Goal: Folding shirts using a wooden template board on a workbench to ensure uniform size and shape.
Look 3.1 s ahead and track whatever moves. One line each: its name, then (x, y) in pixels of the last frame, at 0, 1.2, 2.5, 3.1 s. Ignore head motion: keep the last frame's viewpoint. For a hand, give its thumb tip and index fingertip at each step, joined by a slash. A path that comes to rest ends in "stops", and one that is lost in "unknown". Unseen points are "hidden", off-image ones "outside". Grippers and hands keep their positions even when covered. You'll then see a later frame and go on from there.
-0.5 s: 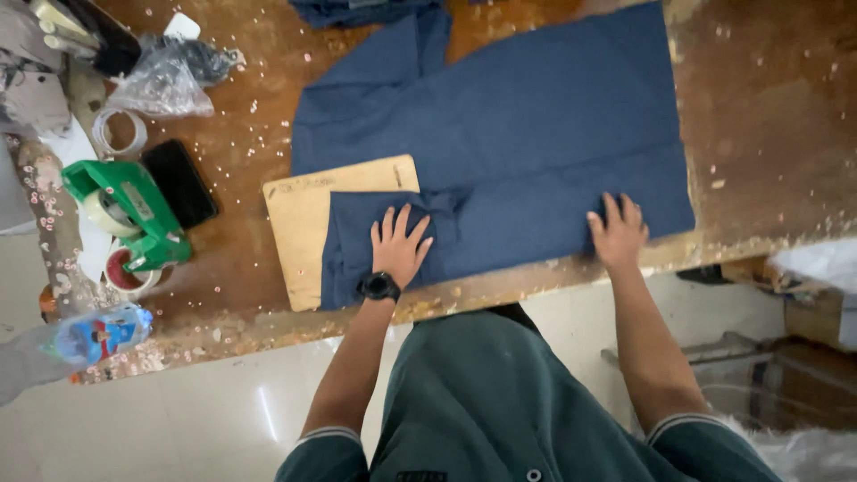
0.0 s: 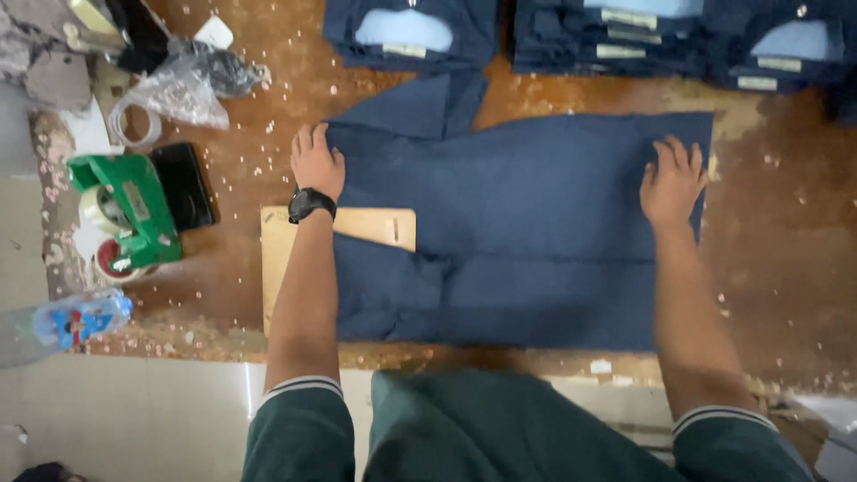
navy blue shirt: (516, 228) (466, 303) (491, 287) (485, 318)
left hand: (334, 154)/(327, 127) (314, 279)/(308, 285) (626, 339)/(644, 318) (671, 394)/(676, 365)
right hand: (654, 169)/(655, 149) (432, 259)/(437, 241) (744, 301)/(759, 287) (691, 279)/(694, 255)

